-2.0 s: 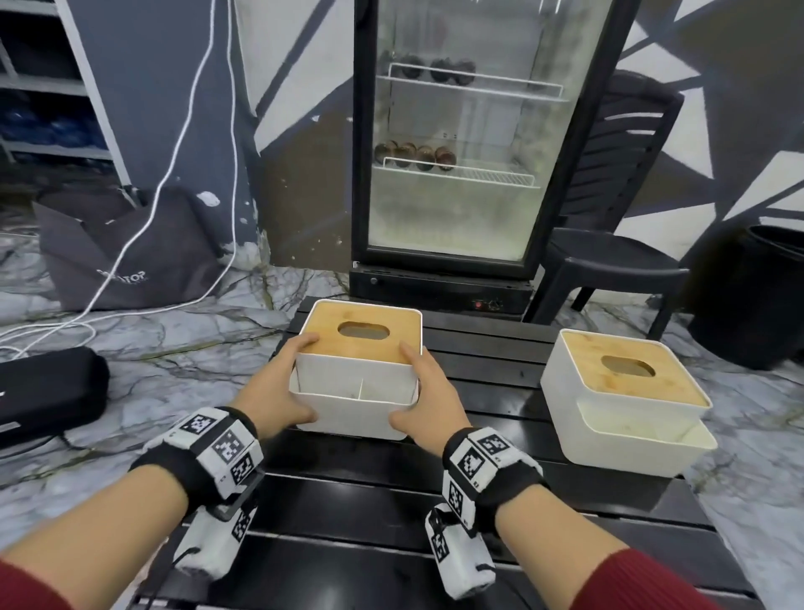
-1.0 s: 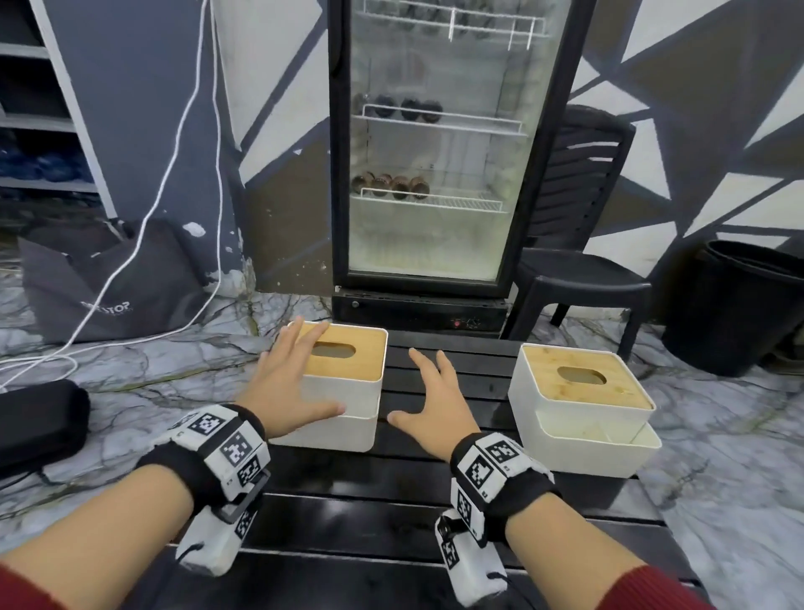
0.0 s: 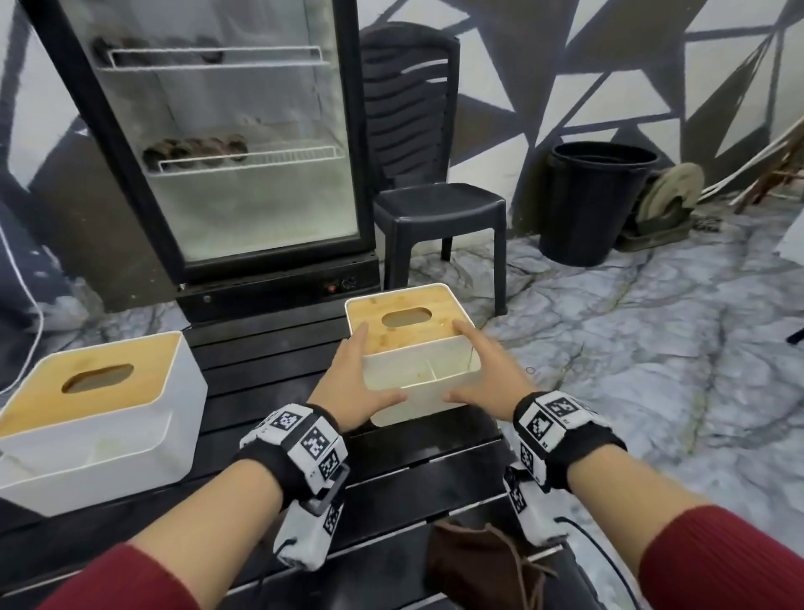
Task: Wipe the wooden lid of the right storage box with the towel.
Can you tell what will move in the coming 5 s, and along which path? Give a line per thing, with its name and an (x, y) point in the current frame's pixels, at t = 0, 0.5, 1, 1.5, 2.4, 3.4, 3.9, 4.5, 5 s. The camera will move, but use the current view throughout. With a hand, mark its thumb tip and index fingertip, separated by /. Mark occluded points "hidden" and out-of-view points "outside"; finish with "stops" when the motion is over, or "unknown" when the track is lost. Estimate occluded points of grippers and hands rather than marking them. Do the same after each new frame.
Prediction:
white storage box with wooden lid: (412, 351) (403, 349) (316, 408) (267, 571) (281, 567) (276, 557) (265, 565) stops
dark brown towel: (484, 567) (484, 567) (484, 567) (484, 567) (484, 567) (416, 555) outside (267, 515) (254, 572)
left hand: (407, 393)/(363, 321) (389, 387)/(346, 315) (264, 491)/(221, 366) outside/(145, 564) (218, 577)/(180, 506) (199, 524)/(149, 473) (185, 527)/(147, 473) stops
right hand: (445, 397)/(455, 324) (435, 386)/(445, 314) (345, 485)/(362, 367) outside/(310, 570) (421, 576)/(413, 509) (389, 541)/(387, 501) outside/(236, 578) (271, 506)/(262, 476) (261, 551)/(246, 518)

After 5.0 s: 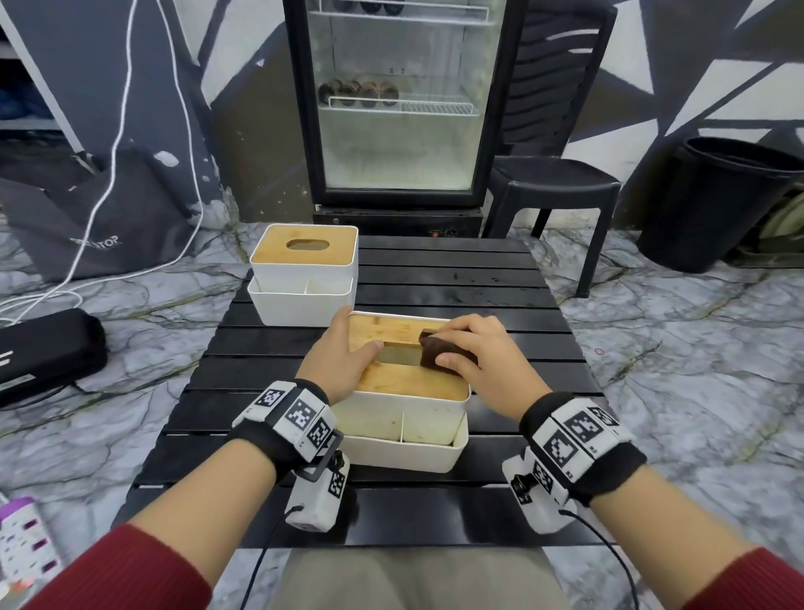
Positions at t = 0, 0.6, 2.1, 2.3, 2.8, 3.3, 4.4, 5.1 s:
white storage box with wooden lid: (402, 391) (402, 390) (403, 371) (405, 369) (408, 370) stops
dark brown towel: (442, 352) (443, 362) (449, 374) (441, 381) (441, 344) (442, 313) (437, 341) (438, 313)
left hand: (377, 338)/(352, 303) (377, 338)/(352, 303) (410, 345)/(384, 318) (407, 342)/(381, 313) (407, 343)/(382, 303) (406, 342)/(385, 304) (409, 344)/(394, 312) (407, 342)/(385, 307)
right hand: (438, 350)/(426, 334) (436, 362)/(424, 341) (438, 371)/(430, 353) (431, 384)/(420, 362) (432, 346)/(424, 328) (438, 313)/(432, 297) (432, 343)/(423, 324) (435, 317)/(425, 296)

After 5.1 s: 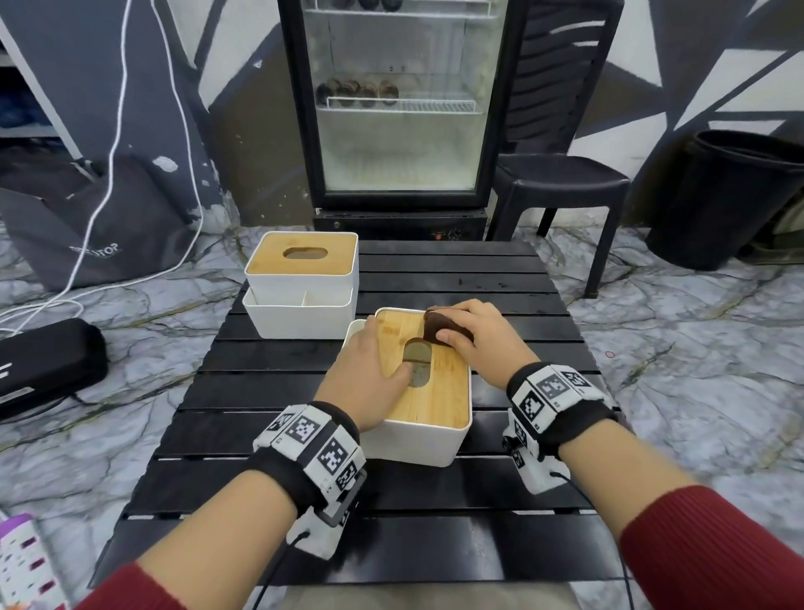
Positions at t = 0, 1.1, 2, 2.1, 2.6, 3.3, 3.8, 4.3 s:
dark brown towel: (443, 327) (464, 393) (461, 334) (462, 336) (464, 394) (463, 338) (467, 343) (453, 412)
left hand: (410, 358)/(387, 319) (402, 349)/(364, 305) (401, 344)/(367, 303) (402, 346)/(369, 303) (404, 346)/(370, 304) (404, 347)/(374, 303) (391, 349)/(341, 319) (397, 351)/(360, 328)
right hand: (440, 330)/(429, 307) (457, 398)/(443, 375) (455, 336)/(449, 320) (458, 337)/(449, 319) (456, 398)/(441, 373) (456, 342)/(449, 323) (459, 341)/(459, 323) (436, 409)/(424, 387)

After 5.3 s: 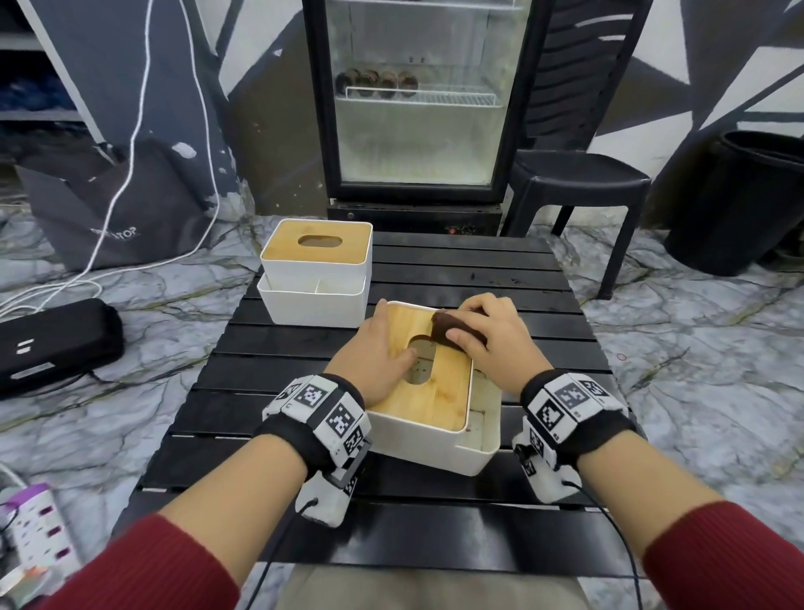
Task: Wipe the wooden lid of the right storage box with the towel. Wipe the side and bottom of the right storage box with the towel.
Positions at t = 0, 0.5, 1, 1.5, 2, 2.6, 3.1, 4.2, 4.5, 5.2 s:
white storage box with wooden lid: (430, 387) (429, 388) (425, 387) (429, 388) (428, 378) (432, 387) (428, 385) (421, 379) (448, 363) (459, 348)
dark brown towel: (454, 328) (454, 333) (444, 391) (453, 327) (462, 319) (489, 371) (549, 417) (552, 441) (569, 411) (513, 381)
left hand: (415, 346)/(389, 296) (416, 344)/(387, 295) (415, 345)/(386, 295) (416, 346)/(388, 296) (417, 342)/(381, 298) (424, 349)/(382, 308) (425, 350)/(398, 305) (506, 387)/(489, 337) (491, 331)/(485, 285) (448, 318)/(455, 267)
right hand: (450, 327)/(442, 312) (451, 330)/(444, 315) (439, 398)/(423, 370) (450, 331)/(442, 309) (459, 321)/(458, 302) (478, 371)/(467, 355) (540, 416)/(528, 396) (548, 450)/(534, 420) (560, 413)/(546, 380) (512, 386)/(494, 355)

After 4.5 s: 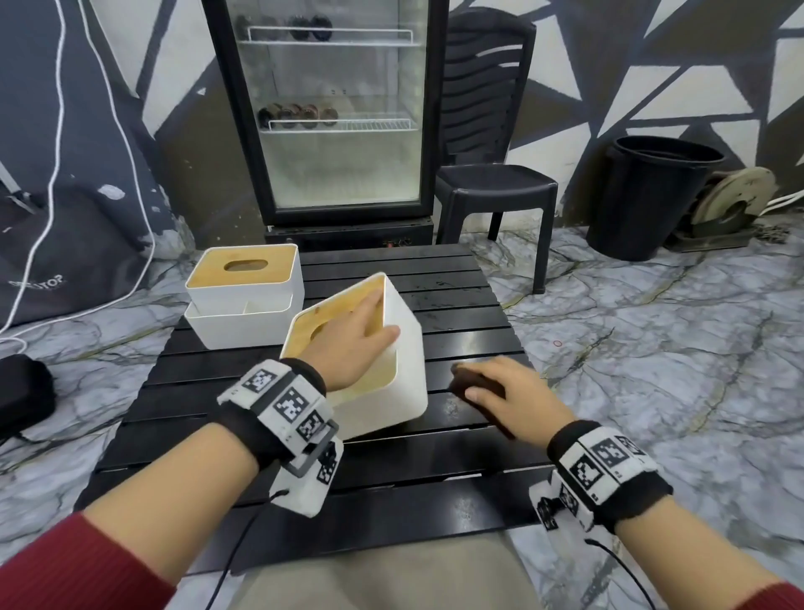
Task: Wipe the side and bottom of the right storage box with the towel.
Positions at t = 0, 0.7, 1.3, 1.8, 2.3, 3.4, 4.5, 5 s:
white storage box with wooden lid: (362, 358) (366, 342) (371, 343) (364, 344) (350, 343) (365, 344) (361, 352) (365, 353)
dark brown towel: (475, 386) (413, 364) (428, 307) (423, 286) (371, 354) (396, 282) (369, 328) (381, 279)
left hand: (394, 324)/(389, 286) (353, 317)/(353, 271) (355, 331)/(356, 278) (350, 332)/(344, 275) (343, 313)/(340, 268) (355, 337)/(352, 277) (352, 342)/(356, 286) (359, 352)/(367, 295)
right hand: (467, 389)/(453, 362) (412, 369)/(394, 343) (427, 313)/(414, 289) (423, 289)/(412, 266) (363, 371)/(355, 335) (394, 290)/(384, 263) (369, 334)/(356, 302) (379, 286)/(370, 256)

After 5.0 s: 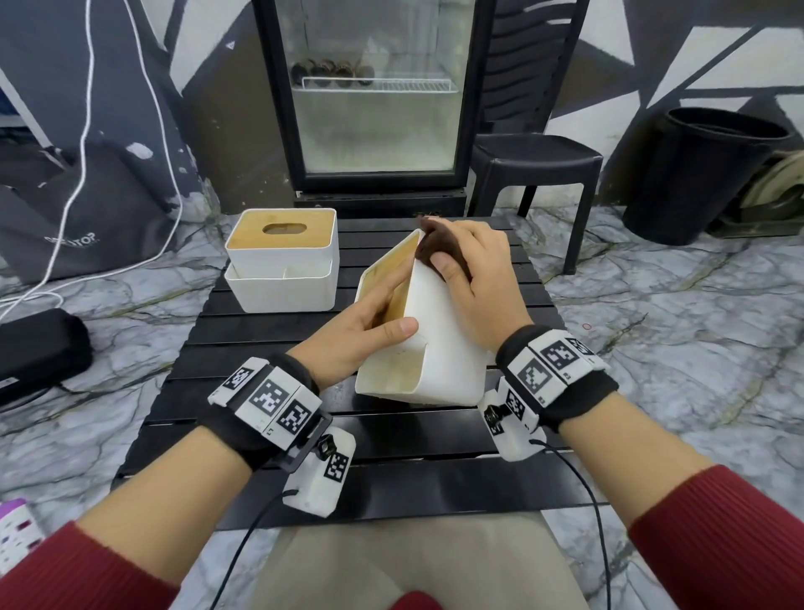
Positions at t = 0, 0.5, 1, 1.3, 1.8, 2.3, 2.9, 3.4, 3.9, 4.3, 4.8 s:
white storage box with wooden lid: (422, 323) (427, 324) (424, 328) (412, 322) (403, 322) (404, 320) (409, 317) (410, 315) (410, 320) (413, 321) (416, 317)
dark brown towel: (440, 247) (476, 257) (481, 278) (470, 314) (445, 337) (449, 326) (462, 268) (478, 255) (434, 306) (441, 296) (452, 249)
left hand: (416, 323)/(425, 263) (413, 325)/(417, 258) (398, 354)/(408, 254) (399, 333)/(394, 258) (389, 294)/(393, 258) (389, 293)/(394, 258) (388, 298)/(401, 260) (393, 296)/(397, 258) (400, 294)/(412, 257) (406, 296)/(417, 258) (410, 302)/(415, 259)
right hand: (439, 254)/(428, 221) (475, 264)/(465, 250) (464, 289)/(464, 249) (453, 329)/(448, 291) (435, 352)/(428, 315) (436, 334)/(428, 306) (454, 271)/(452, 263) (471, 246)/(467, 249) (427, 315)/(418, 285) (436, 306)/(427, 275) (448, 255)/(444, 245)

